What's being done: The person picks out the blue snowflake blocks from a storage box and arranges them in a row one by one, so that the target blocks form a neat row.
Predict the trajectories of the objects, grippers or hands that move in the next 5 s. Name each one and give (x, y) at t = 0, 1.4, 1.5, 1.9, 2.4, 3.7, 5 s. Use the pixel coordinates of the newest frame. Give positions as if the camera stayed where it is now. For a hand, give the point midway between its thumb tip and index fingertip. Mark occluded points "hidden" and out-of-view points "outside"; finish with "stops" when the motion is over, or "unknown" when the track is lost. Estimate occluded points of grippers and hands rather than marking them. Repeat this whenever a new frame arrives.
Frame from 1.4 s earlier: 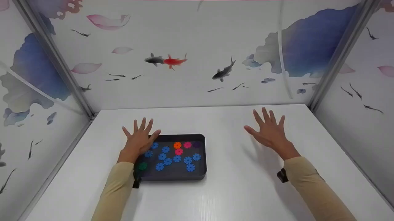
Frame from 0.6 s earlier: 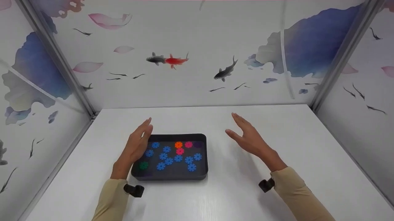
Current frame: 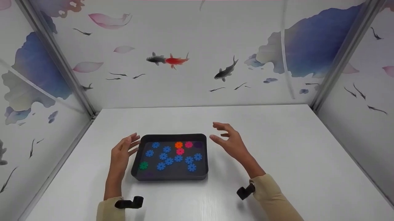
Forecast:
left hand: (138, 136) (140, 159) stops
right hand: (214, 131) (199, 155) stops

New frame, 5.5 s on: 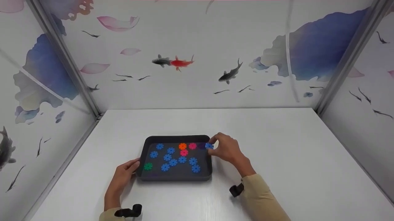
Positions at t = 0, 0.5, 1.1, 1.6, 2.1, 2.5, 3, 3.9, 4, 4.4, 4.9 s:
blue snowflake block: (209, 146) (225, 142) (231, 148) stops
right hand: (212, 148) (228, 144) (234, 149) (233, 146) (214, 144) (203, 154) (199, 163) (197, 169) stops

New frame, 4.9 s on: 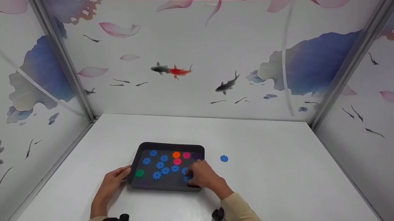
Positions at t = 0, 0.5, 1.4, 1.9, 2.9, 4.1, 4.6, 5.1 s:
blue snowflake block: (187, 179) (187, 179) (202, 161) (221, 154) (233, 159) stops
right hand: (189, 178) (189, 179) (205, 162) (223, 156) (235, 159) (191, 166) (187, 171) (188, 172)

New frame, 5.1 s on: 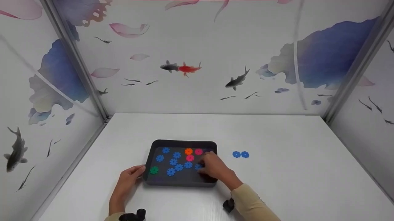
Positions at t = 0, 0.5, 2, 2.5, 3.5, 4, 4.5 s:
blue snowflake block: (198, 167) (198, 168) (255, 147) (255, 154) stops
right hand: (201, 168) (202, 170) (257, 149) (258, 157) (257, 156) (256, 155) (245, 145)

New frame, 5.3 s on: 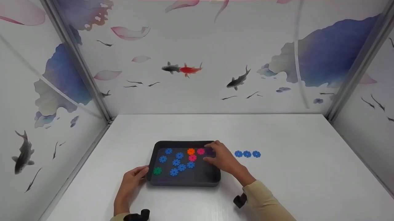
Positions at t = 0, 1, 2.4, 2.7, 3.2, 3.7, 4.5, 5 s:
blue snowflake block: (191, 165) (190, 165) (192, 167) (192, 166) (201, 157) (224, 147) (259, 147) (267, 155)
right hand: (207, 153) (192, 165) (194, 168) (195, 167) (204, 158) (225, 149) (260, 148) (268, 156)

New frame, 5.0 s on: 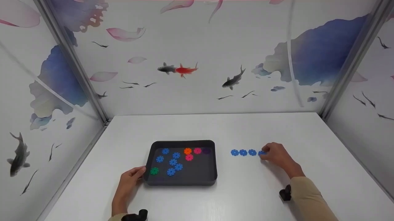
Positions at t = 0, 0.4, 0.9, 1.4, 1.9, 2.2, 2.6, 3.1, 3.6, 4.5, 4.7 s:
right hand: (264, 154) (262, 153) (247, 138) (213, 146) (197, 150) (188, 160) (181, 165) (181, 166) (182, 167) (186, 170) (189, 165)

